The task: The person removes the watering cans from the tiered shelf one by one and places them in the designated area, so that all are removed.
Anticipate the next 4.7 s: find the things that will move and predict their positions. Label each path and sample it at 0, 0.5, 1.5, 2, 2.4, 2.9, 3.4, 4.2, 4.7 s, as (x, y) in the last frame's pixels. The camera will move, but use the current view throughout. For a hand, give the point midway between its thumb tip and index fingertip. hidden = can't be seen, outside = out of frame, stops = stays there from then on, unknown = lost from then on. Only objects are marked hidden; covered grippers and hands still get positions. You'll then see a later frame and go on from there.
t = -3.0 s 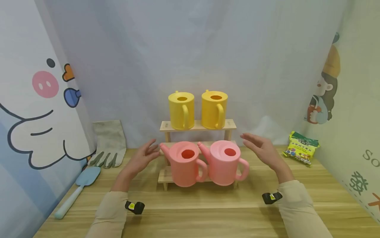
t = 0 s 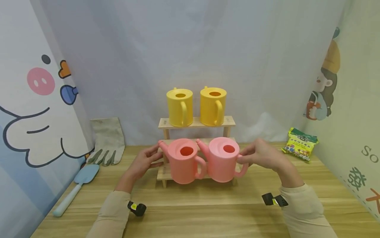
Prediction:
light pink watering can: (223, 159) (224, 159) (260, 141) (265, 131) (252, 135) (244, 141) stops
right hand: (232, 159) (233, 155) (271, 133) (271, 128) (257, 133) (248, 139) (245, 140) (244, 141) (249, 131)

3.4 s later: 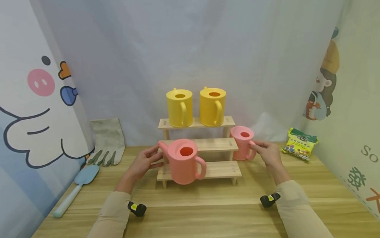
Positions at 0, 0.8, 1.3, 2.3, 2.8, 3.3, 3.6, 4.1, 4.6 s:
right hand: (245, 140) (244, 141) (249, 131) (202, 154) (193, 158) (192, 157) (194, 156) (196, 156) (199, 152)

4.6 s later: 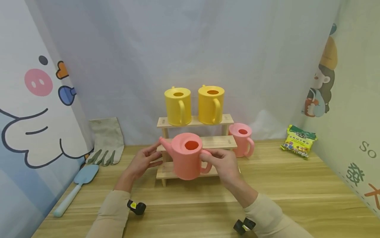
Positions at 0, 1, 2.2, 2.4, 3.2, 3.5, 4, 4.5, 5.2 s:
coral pink watering can: (187, 156) (246, 116) (270, 129) (268, 132) (262, 140) stops
right hand: (198, 151) (260, 115) (272, 127) (269, 130) (261, 139) (261, 138) (262, 138) (265, 131) (235, 117)

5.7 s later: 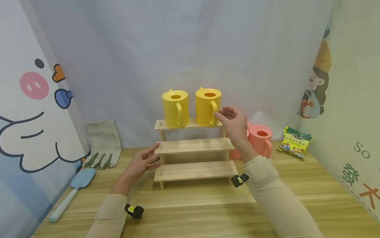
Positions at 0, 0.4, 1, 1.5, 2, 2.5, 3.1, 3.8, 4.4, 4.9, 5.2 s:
deep yellow watering can: (208, 107) (208, 107) (208, 108) (208, 108) (209, 109) (210, 110) (219, 110) (253, 115) (266, 131) (263, 143) (261, 151)
right hand: (214, 112) (208, 110) (209, 106) (210, 105) (210, 105) (212, 107) (223, 111) (258, 118) (273, 133) (272, 144) (270, 150)

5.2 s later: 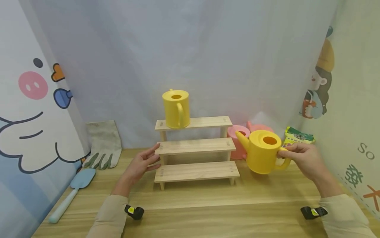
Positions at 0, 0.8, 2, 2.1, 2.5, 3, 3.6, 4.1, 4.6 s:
deep yellow watering can: (263, 152) (261, 159) (254, 165) stops
right hand: (272, 150) (269, 157) (261, 168) (261, 168) (259, 170) (258, 168) (266, 151) (240, 128) (201, 120)

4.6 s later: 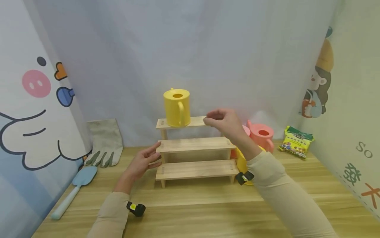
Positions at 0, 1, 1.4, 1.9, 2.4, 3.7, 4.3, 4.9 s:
yellow watering can: (178, 108) (177, 108) (177, 107) (178, 109) (179, 109) (231, 111) (270, 123) (281, 133)
right hand: (202, 119) (176, 108) (179, 106) (181, 105) (183, 106) (237, 109) (276, 121) (287, 136)

